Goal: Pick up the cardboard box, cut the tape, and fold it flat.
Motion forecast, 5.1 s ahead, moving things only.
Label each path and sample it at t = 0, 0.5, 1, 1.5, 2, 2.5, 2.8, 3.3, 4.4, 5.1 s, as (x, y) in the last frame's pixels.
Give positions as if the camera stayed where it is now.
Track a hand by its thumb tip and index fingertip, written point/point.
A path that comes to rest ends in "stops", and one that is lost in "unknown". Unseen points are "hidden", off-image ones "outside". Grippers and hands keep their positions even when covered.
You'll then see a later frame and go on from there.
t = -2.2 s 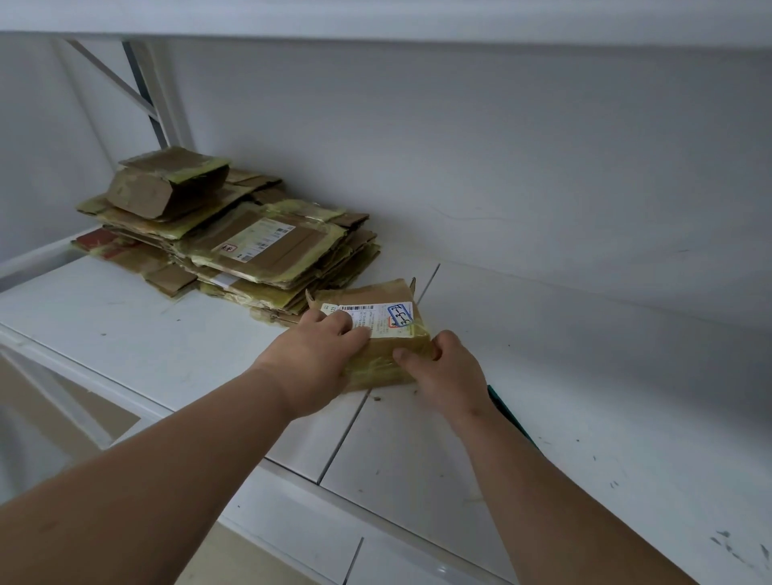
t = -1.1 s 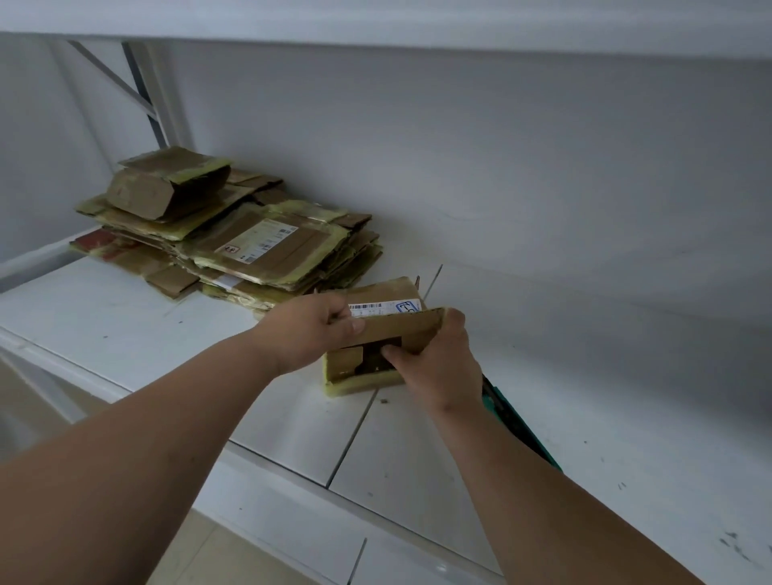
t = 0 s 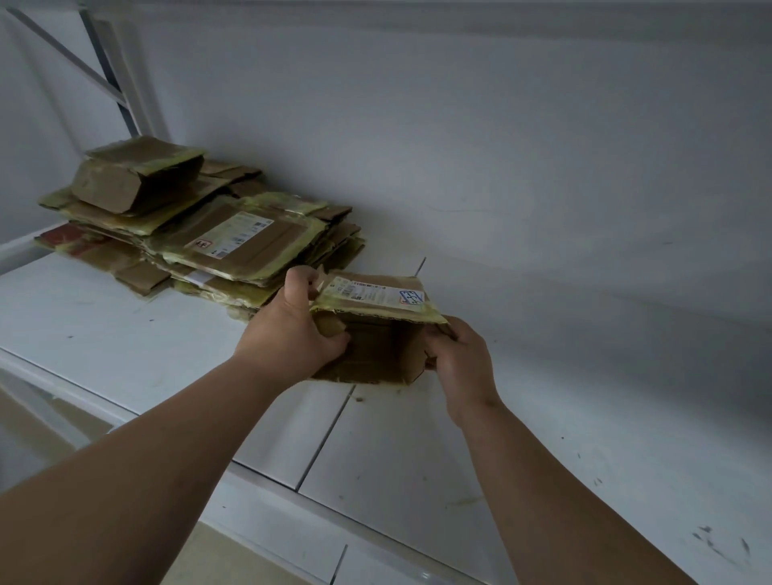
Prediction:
cardboard box with white shipping label: (374, 323) (375, 335) (363, 372) (362, 380) (364, 388) (364, 388) (361, 390) (359, 393) (324, 368) (287, 227)
left hand: (349, 335)/(316, 274) (329, 350)/(345, 325) (326, 410)/(340, 379) (354, 410)/(338, 354) (353, 378)/(344, 340) (352, 379)/(345, 343) (351, 381)/(341, 345) (312, 379)/(287, 334) (266, 316)/(245, 247) (164, 265)/(154, 213)
right hand: (427, 330)/(415, 321) (454, 347)/(429, 324) (433, 405)/(413, 370) (360, 397)/(380, 357) (351, 389)/(370, 349) (355, 384)/(370, 345) (352, 396)/(364, 352) (362, 409)/(368, 362) (375, 333)/(380, 326) (290, 244)/(287, 232)

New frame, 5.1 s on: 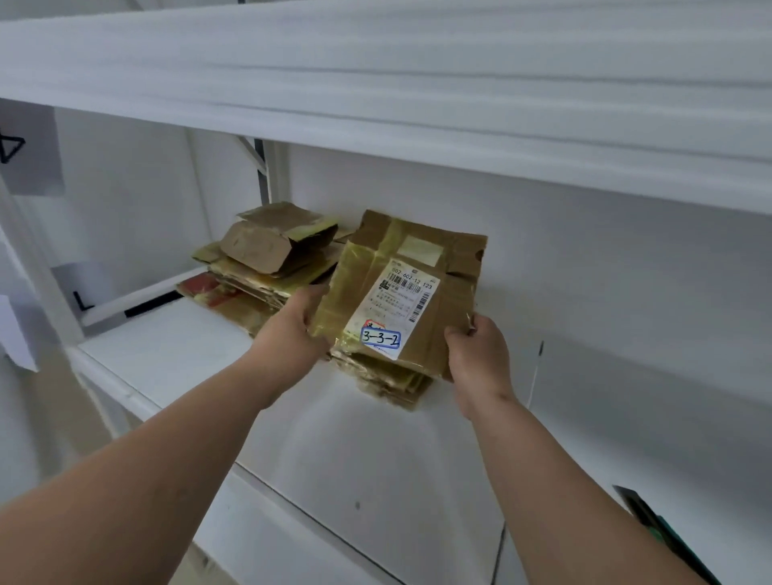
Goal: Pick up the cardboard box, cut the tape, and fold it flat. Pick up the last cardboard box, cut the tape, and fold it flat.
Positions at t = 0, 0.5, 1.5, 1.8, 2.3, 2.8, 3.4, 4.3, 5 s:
cardboard box with white shipping label: (402, 296) (396, 288) (386, 307) (374, 298) (371, 292) stops
green and black utility knife: (678, 545) (678, 545) (678, 545) (678, 545) outside outside outside stops
left hand: (335, 339)/(330, 287) (320, 301)/(339, 279) (372, 351)/(351, 312) (418, 346)/(411, 300) (601, 441)/(588, 386) (727, 492)/(704, 432) outside outside (766, 508)/(700, 441)
right hand: (454, 328)/(450, 316) (401, 313)/(440, 271) (405, 350)/(428, 324) (469, 388)/(469, 366) (682, 564)/(696, 549) outside outside outside outside

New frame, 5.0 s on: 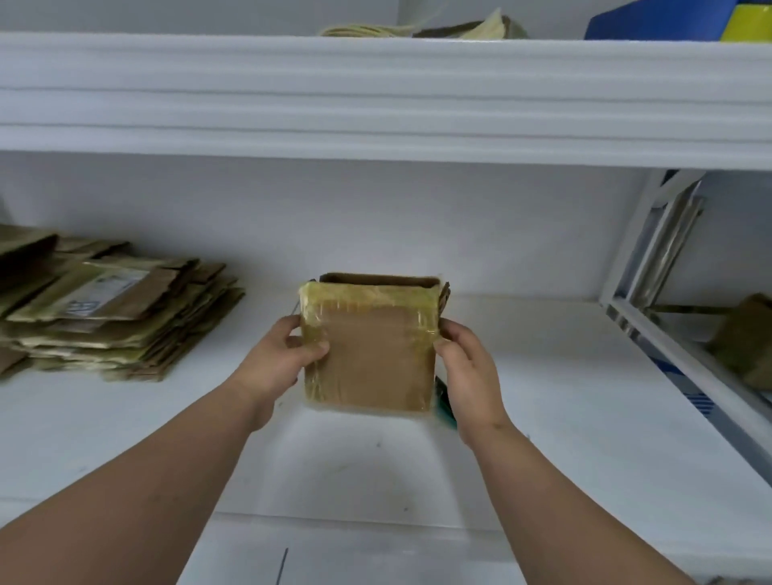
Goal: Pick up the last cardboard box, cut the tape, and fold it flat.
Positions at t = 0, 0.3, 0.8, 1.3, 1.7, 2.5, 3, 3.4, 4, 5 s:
green and black utility knife: (444, 404) (443, 400) (440, 394) (438, 388) (448, 367) (425, 352) (431, 348) (425, 347) (427, 363) (437, 381)
cardboard box with yellow tape: (372, 345) (338, 352) (342, 362) (347, 360) (346, 356) (334, 350) (337, 351) (336, 351) (334, 351) (345, 344)
left hand: (329, 340)/(313, 317) (283, 340)/(269, 336) (355, 383)/(329, 334) (376, 363)/(351, 327) (372, 343)/(349, 318) (355, 319)/(344, 311) (363, 321)/(349, 315) (360, 319)/(347, 316) (358, 316)/(347, 324) (375, 324)/(357, 315)
right hand: (436, 341)/(421, 325) (393, 348)/(399, 337) (397, 342)/(393, 335) (438, 396)/(440, 383) (445, 376)/(444, 364) (414, 348)/(409, 347) (422, 344)/(418, 352) (413, 342)/(415, 360) (419, 357)/(426, 374) (428, 368)/(433, 379)

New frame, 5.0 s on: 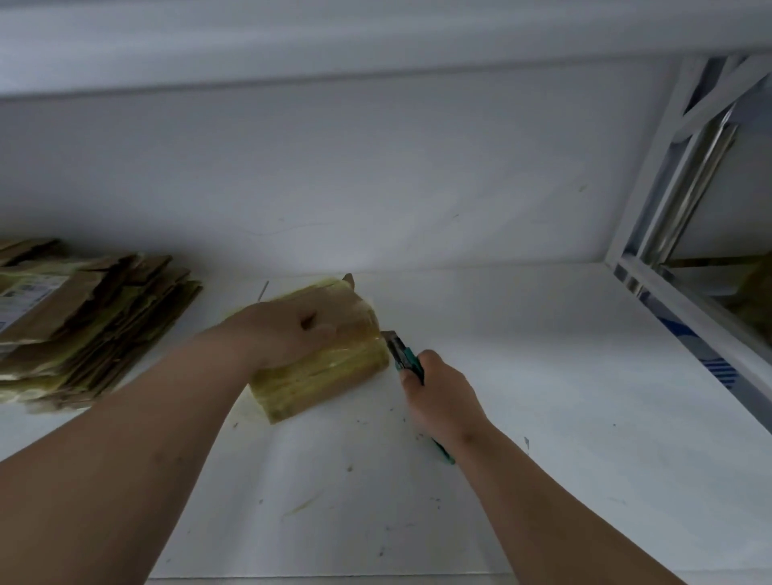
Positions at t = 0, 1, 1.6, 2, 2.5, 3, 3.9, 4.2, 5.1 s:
green and black utility knife: (416, 386) (386, 411) (363, 430) (347, 457) (362, 467) (409, 481) (394, 381) (394, 376) (398, 406)
cardboard box with yellow tape: (308, 346) (309, 345) (308, 343) (307, 341) (315, 342) (327, 338) (314, 331) stops
left hand: (336, 323)/(319, 310) (330, 350)/(309, 313) (291, 389)/(301, 330) (296, 374)/(303, 332) (306, 366)/(314, 329) (344, 350)/(331, 324) (333, 325)/(329, 307) (334, 332)/(334, 318) (328, 327)/(330, 305)
right hand: (405, 369)/(413, 381) (387, 387)/(377, 386) (348, 397)/(345, 403) (333, 423)/(324, 425) (343, 432)/(333, 433) (375, 441)/(368, 444) (385, 367)/(384, 324) (392, 369)/(390, 333) (405, 408)/(396, 414)

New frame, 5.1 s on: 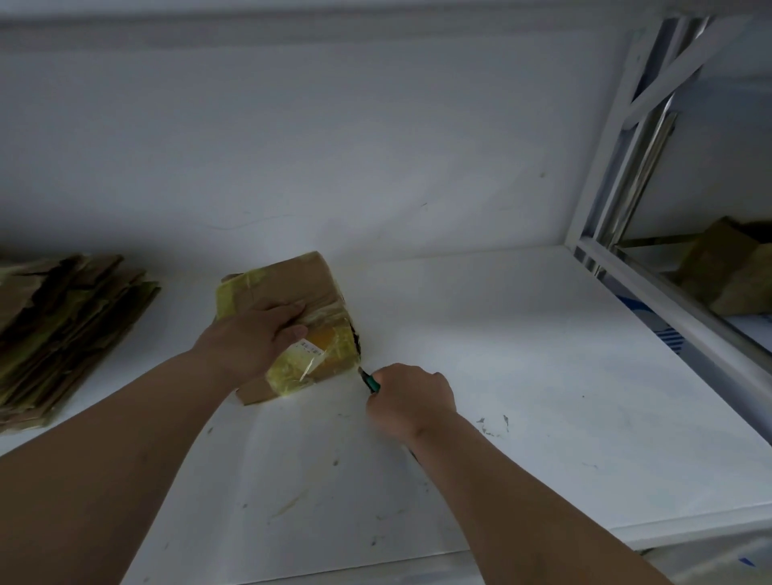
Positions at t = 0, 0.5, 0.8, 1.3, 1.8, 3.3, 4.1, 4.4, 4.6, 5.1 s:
green and black utility knife: (381, 396) (414, 401) (415, 395) (429, 408) (429, 388) stops
left hand: (304, 321)/(303, 299) (292, 330)/(297, 305) (325, 319)/(289, 337) (303, 356)/(318, 314) (258, 373)/(274, 319) (270, 326)/(256, 340) (244, 300)/(209, 297) (258, 318)/(204, 304) (243, 343)/(197, 308) (210, 373)/(227, 312)
right hand: (387, 397)/(378, 404) (400, 367)/(392, 375) (406, 359)/(399, 369) (414, 357)/(405, 342) (343, 365)/(350, 346) (330, 355)/(376, 312) (352, 318)/(367, 292) (354, 303)/(351, 285) (351, 305)/(349, 288) (372, 344)/(360, 310)

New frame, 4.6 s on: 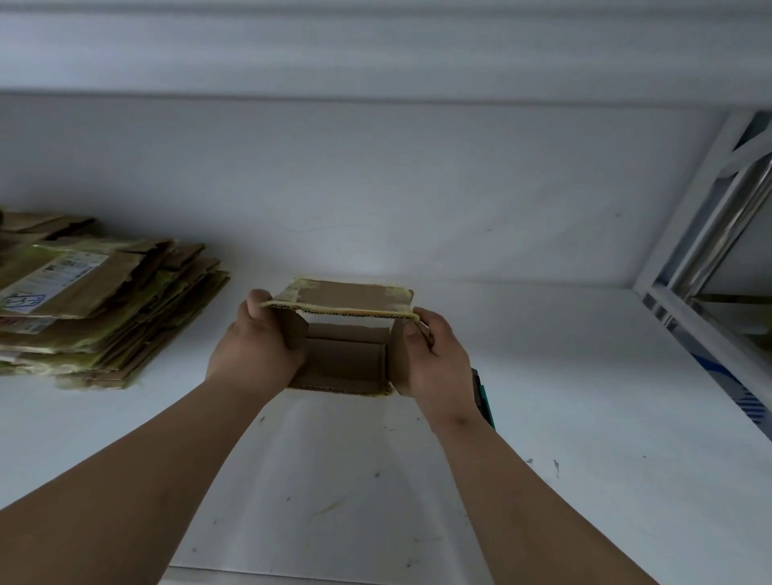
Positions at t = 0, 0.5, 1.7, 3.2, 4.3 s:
cardboard box with yellow tape: (345, 334) (356, 342) (335, 382) (321, 409) (313, 402)
left hand: (305, 342)/(270, 303) (272, 365)/(296, 311) (312, 399)/(306, 371) (318, 382)/(301, 350) (320, 405)/(298, 361)
right hand: (414, 322)/(412, 305) (427, 363)/(419, 328) (399, 404)/(388, 369) (333, 400)/(360, 386) (331, 421)/(348, 383)

